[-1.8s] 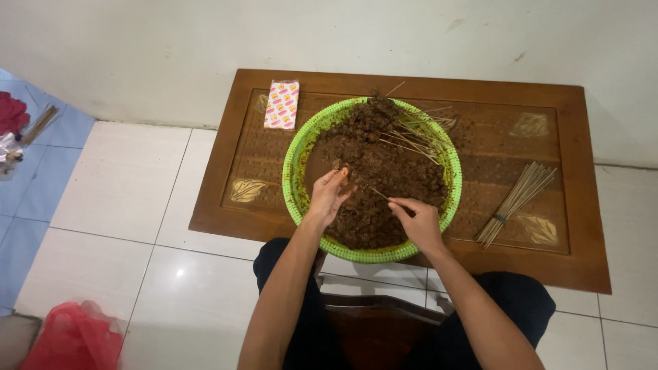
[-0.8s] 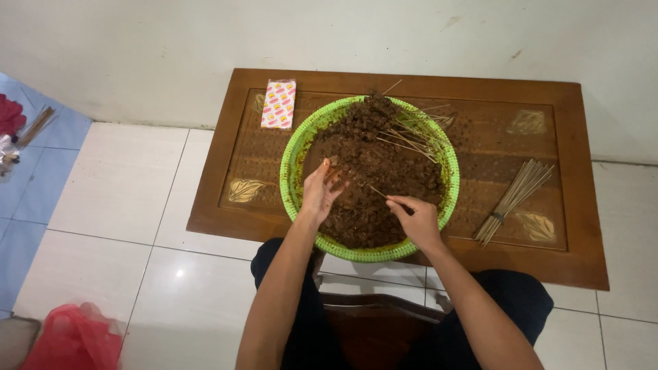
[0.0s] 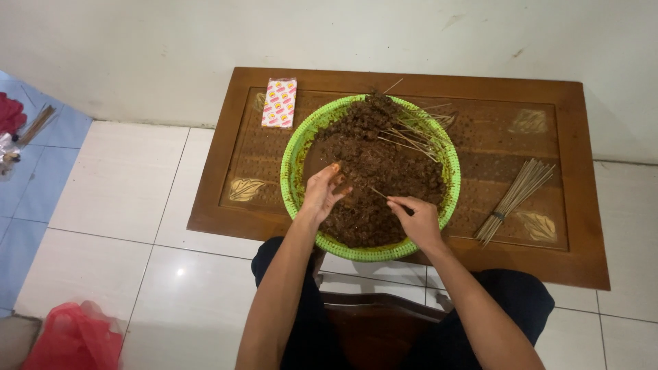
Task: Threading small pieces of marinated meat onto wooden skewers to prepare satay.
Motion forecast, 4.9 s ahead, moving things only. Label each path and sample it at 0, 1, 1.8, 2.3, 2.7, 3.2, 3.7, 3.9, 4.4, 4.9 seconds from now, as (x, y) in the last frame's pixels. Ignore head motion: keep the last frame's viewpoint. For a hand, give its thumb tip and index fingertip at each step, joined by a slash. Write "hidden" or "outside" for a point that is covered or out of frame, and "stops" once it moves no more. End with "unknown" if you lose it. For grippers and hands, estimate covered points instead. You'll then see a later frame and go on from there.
wooden skewer with meat: (366, 184) (408, 167) (434, 148) (434, 149) (432, 148) (433, 150) (431, 150) (431, 150) (433, 152) (416, 157)
left hand: (337, 167)/(340, 166) (365, 182)/(361, 176) (427, 214)/(432, 205) (410, 209)/(411, 193) (388, 209)/(389, 199) (402, 189)/(397, 174) (421, 175)/(412, 172) (411, 175)/(411, 169) (406, 182)/(404, 172) (362, 162)/(360, 160)
right hand: (393, 203)/(387, 197) (418, 186)/(417, 179) (451, 173)/(448, 168) (452, 174)/(448, 169) (448, 175)/(445, 169) (450, 175)/(447, 170) (449, 174)/(445, 169) (449, 176)/(444, 169) (450, 176)/(444, 171) (432, 181)/(427, 176)

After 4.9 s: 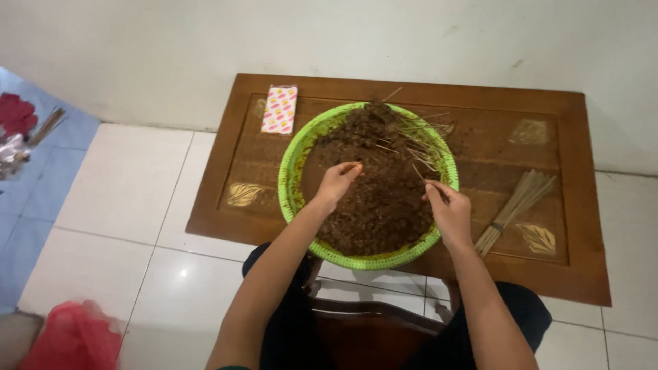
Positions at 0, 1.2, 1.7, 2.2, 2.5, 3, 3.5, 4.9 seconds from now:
wooden skewer with meat: (413, 163) (367, 188) stops
left hand: (360, 167)/(358, 166) (328, 164)/(330, 169) (331, 166)/(332, 169) (331, 164)/(331, 168) (334, 166)/(333, 166) (337, 169)/(335, 167) (337, 170)/(334, 170) (334, 166)/(340, 166)
right hand: (429, 188)/(424, 183) (395, 206)/(392, 203) stops

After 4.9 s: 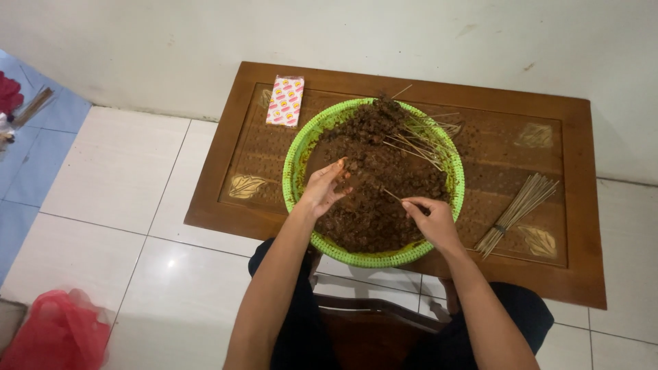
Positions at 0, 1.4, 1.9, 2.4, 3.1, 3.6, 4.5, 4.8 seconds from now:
wooden skewer with meat: (377, 185) (395, 178) (401, 134) (412, 131) hidden hidden hidden hidden
wooden skewer: hidden hidden hidden hidden hidden (543, 203) (441, 201) (428, 182)
left hand: (343, 162)/(348, 162) (359, 174)/(349, 172) (364, 199)/(360, 186) (364, 198)/(360, 185) (363, 196)/(356, 183) (364, 192)/(355, 183) (359, 190)/(352, 183) (355, 198)/(349, 185)
right hand: (407, 205)/(401, 202) (417, 202)/(414, 196) (422, 150)/(417, 143) (435, 146)/(436, 140) (519, 220)/(519, 234) (525, 209)/(543, 221) (438, 210)/(434, 204) (439, 215)/(446, 200)

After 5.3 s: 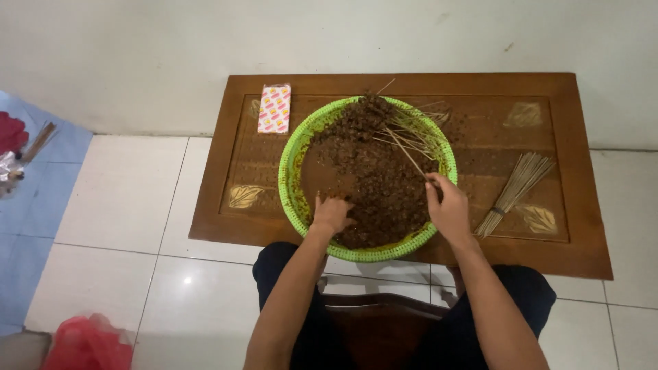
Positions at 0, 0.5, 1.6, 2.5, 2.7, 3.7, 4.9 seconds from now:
wooden skewer: (408, 155) (410, 149) (417, 143) (371, 176) (360, 184) stops
left hand: (352, 220)/(351, 207) (348, 214)/(348, 207) (396, 218)/(394, 208) (325, 168)/(326, 166) (322, 166)/(322, 164) (326, 166)/(327, 164) (333, 170)/(330, 166)
right hand: (428, 183)/(425, 176) (432, 178)/(429, 171) (437, 175)/(435, 168) (396, 199)/(392, 190) (389, 203)/(386, 195) stops

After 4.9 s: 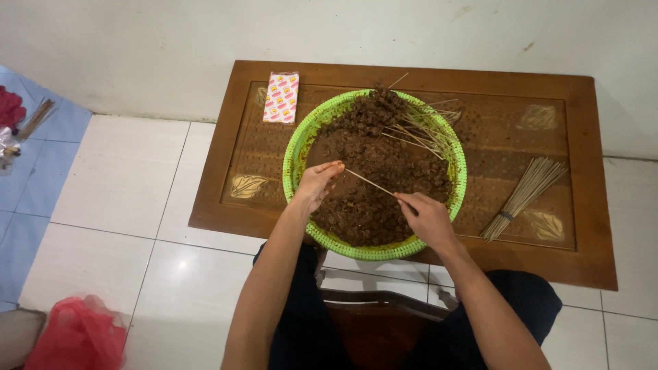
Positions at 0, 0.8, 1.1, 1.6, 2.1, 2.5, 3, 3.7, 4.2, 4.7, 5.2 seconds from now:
wooden skewer: (371, 182) (369, 181) (369, 182) (369, 182) (397, 157) (399, 158) (402, 158) (391, 167) (365, 181) stops
marinated meat piece: (342, 166) (359, 176) (364, 180) (370, 184) (399, 160) (401, 160) (403, 159) (391, 167) (371, 185) stops
marinated meat piece: hidden hidden hidden hidden hidden hidden hidden (344, 177) (336, 165) (336, 159) (335, 159)
left hand: (344, 166)/(340, 162) (363, 176)/(359, 172) (369, 180)/(365, 177) (374, 185)/(369, 182) (375, 240)/(372, 217) (354, 241)/(360, 220) (348, 230)/(341, 220) (344, 184)/(349, 175) (337, 163)/(333, 165) (336, 159)/(334, 156) (332, 158)/(333, 158)
right hand: (400, 201)/(394, 196) (396, 201)/(391, 196) (396, 202)/(391, 196) (395, 203)/(390, 197) (419, 186)/(416, 178) (422, 184)/(418, 177) (424, 183)/(421, 175) (414, 190)/(410, 182) (396, 205)/(391, 198) stops

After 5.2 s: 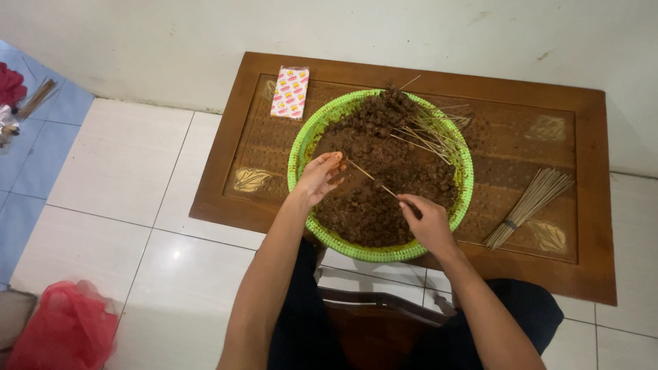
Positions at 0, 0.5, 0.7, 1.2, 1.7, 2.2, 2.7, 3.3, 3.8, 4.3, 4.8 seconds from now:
wooden skewer: (372, 178) (374, 180) (374, 181) (376, 180) (377, 178) (378, 180) (377, 179) (378, 181) (406, 157) stops
marinated meat piece: (378, 183) (379, 185) (379, 185) (379, 182) (381, 181) (382, 183) (381, 183) (381, 184) (410, 163) stops
marinated meat piece: (342, 157) (346, 161) (348, 161) (349, 159) (351, 156) (355, 159) (365, 169) (375, 178) (405, 156) stops
left hand: (340, 156)/(340, 156) (348, 161)/(342, 157) (352, 162)/(344, 158) (353, 161)/(345, 154) (348, 154)/(354, 154) (352, 155)/(353, 158) (362, 169)/(362, 168) (377, 179)/(376, 178) (380, 225)/(380, 210) (396, 242)/(404, 234) (398, 245)/(399, 233)
right hand: (404, 204)/(397, 198) (404, 206)/(398, 200) (404, 205)/(398, 199) (404, 204)/(399, 199) (404, 203)/(399, 197) (406, 203)/(399, 198) (405, 203)/(399, 199) (405, 204)/(399, 200) (428, 187)/(425, 181) stops

